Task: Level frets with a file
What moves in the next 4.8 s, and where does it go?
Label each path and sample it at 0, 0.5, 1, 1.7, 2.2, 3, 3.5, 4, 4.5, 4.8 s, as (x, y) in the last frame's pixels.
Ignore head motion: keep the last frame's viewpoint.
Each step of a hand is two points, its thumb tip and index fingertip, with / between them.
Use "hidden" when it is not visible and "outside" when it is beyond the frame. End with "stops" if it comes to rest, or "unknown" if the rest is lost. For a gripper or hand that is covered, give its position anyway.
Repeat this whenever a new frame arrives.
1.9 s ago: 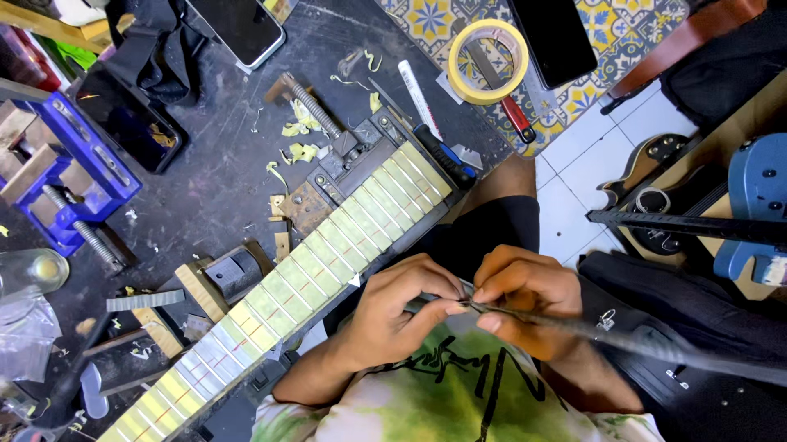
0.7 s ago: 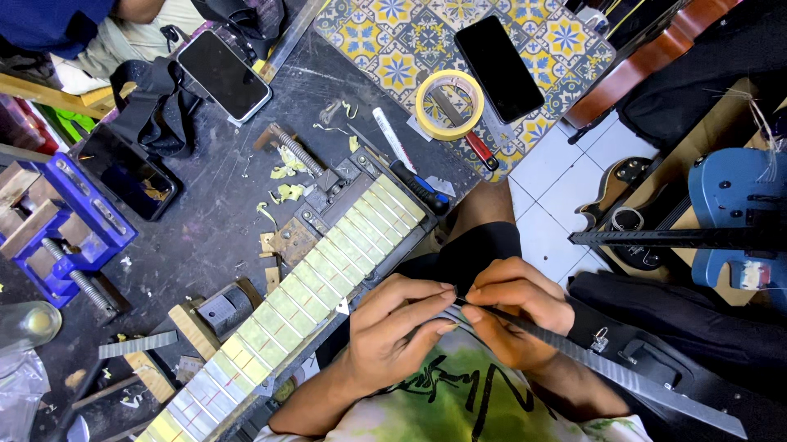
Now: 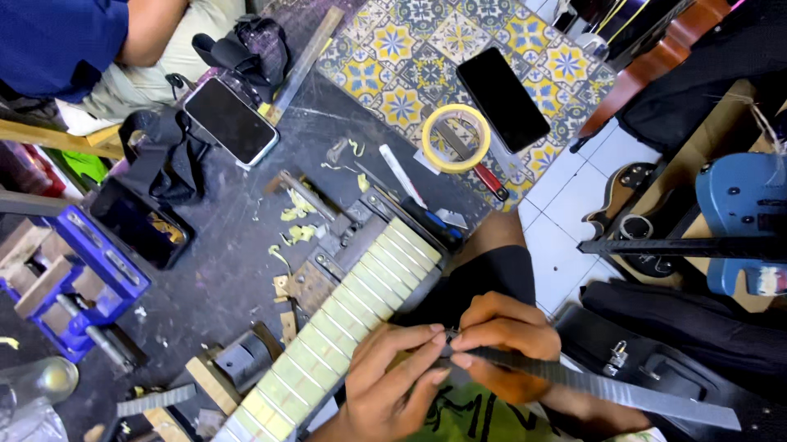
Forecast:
long dark grey abrasive strip (file): (593, 386) (531, 353) (539, 356) (584, 368) (559, 387) (565, 422) (561, 438) (533, 394) (549, 406) (559, 413)
left hand: (441, 370)/(444, 337) (389, 334)/(395, 311) (417, 326)/(379, 271) (396, 322)/(371, 267) (431, 358)/(427, 333) (445, 399)/(440, 374) (424, 405)/(427, 386) (413, 393)/(415, 379) (423, 403)/(430, 391) (448, 408)/(443, 393)
right hand: (453, 353)/(454, 344) (405, 329)/(400, 316) (419, 322)/(418, 310) (443, 327)/(439, 315) (458, 350)/(459, 334) (461, 383)/(457, 370) (456, 399)/(458, 381) (440, 375)/(441, 366) (450, 395)/(448, 381) (464, 406)/(457, 391)

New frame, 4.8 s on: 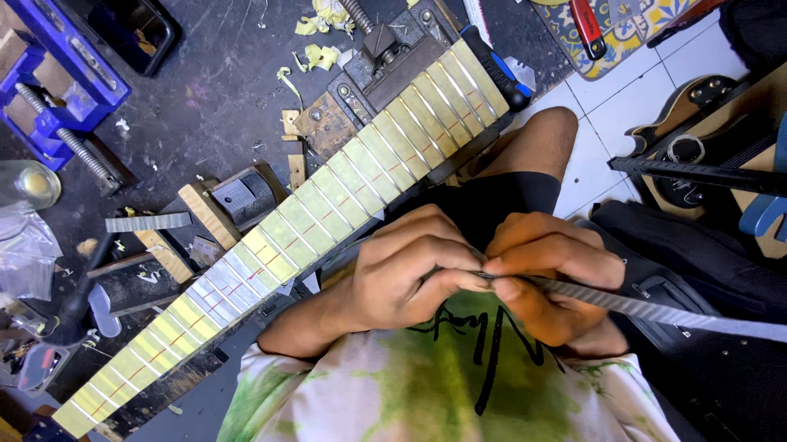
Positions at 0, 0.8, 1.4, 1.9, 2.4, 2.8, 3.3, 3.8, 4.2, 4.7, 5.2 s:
long dark grey abrasive strip (file): (633, 308) (645, 302) (672, 347) (604, 383) (637, 244) (613, 224) (606, 105) (586, 48) (582, 41) (582, 46) (593, 203)
left hand: (484, 280)/(480, 263) (467, 296)/(482, 285) (444, 330)/(456, 314) (422, 330)/(436, 329) (406, 236)/(384, 216) (411, 186)/(368, 129) (414, 190)/(374, 134) (412, 187)/(373, 132) (415, 188)/(376, 132) stops
right hand: (500, 281)/(492, 264) (502, 302)/(492, 280) (476, 318)/(472, 303) (443, 322)/(450, 317) (499, 180)/(508, 181) (487, 132)/(492, 137) (474, 99)/(486, 123) (460, 74)/(471, 98) (457, 61)/(473, 83) (459, 61)/(469, 79) (483, 101)/(487, 120)

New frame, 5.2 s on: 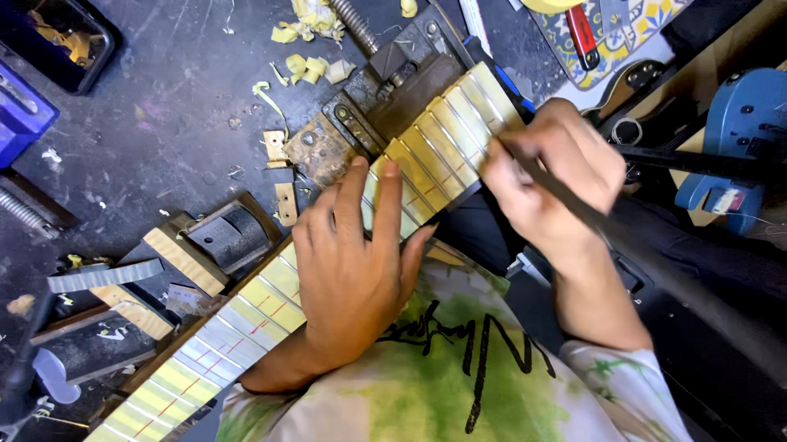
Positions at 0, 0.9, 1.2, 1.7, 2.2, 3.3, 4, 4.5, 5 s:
long dark grey abrasive strip (file): (627, 241) (638, 246) (633, 268) (639, 211) (635, 201) (596, 58) (624, 267) (611, 95) (653, 178)
right hand: (505, 130)/(507, 150) (502, 145)/(524, 164) (511, 137)/(516, 169) (510, 134)/(525, 167) (505, 128)/(515, 158) (481, 86)/(499, 107) (518, 149)/(527, 166) (476, 109)/(491, 149) (508, 144)/(519, 145)

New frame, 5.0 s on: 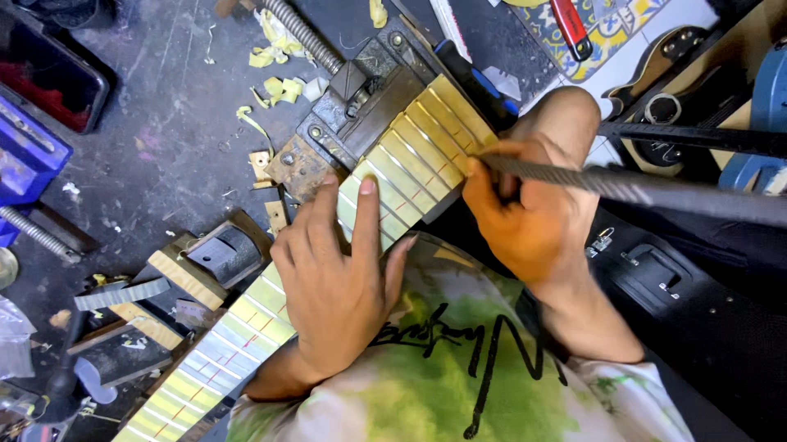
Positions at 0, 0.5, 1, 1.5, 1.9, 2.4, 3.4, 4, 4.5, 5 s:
long dark grey abrasive strip (file): (627, 188) (614, 126) (597, 71) (522, 29) (596, 99) (442, 26) (624, 156) (562, 79) (612, 135) (636, 163)
right hand: (474, 157)/(485, 158) (457, 142)/(466, 160) (443, 103)/(462, 154) (428, 105)/(464, 130) (443, 121)/(451, 140) (418, 98)/(456, 115) (455, 146)/(467, 147) (455, 133)/(485, 162) (480, 159)/(486, 166) (481, 160)/(489, 163)

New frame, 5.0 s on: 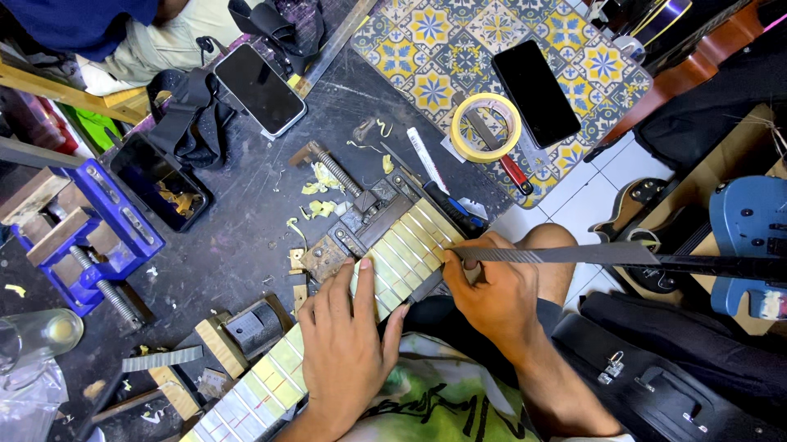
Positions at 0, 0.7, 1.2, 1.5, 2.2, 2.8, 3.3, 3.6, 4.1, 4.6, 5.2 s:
long dark grey abrasive strip (file): (553, 254) (547, 247) (540, 265) (546, 252) (544, 225) (535, 255) (509, 281) (518, 262) (531, 268) (513, 238) (413, 161)
right hand: (449, 252)/(455, 255) (452, 254)/(458, 251) (451, 253)/(456, 252) (456, 256)/(460, 254) (457, 254)/(460, 254) (454, 256)/(460, 255) (456, 253)/(459, 256) (449, 252)/(455, 251) (451, 254)/(457, 254) (444, 245)/(449, 256) (410, 213)/(433, 227)

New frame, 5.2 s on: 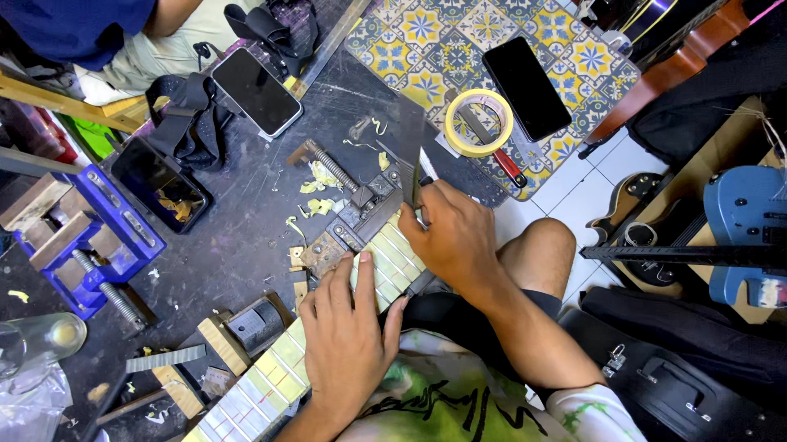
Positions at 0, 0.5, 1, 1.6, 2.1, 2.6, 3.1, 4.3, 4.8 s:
long dark grey abrasive strip (file): (409, 153) (398, 144) (417, 157) (406, 145) (464, 164) (400, 158) (427, 163) (409, 145) (404, 142)
right hand: (408, 205)/(431, 218) (402, 202)/(422, 212) (411, 209)/(432, 219) (409, 206)/(430, 217) (415, 209)/(441, 231) (407, 206)/(426, 215) (416, 211)/(436, 223) (405, 207)/(427, 215) (408, 208)/(426, 208)

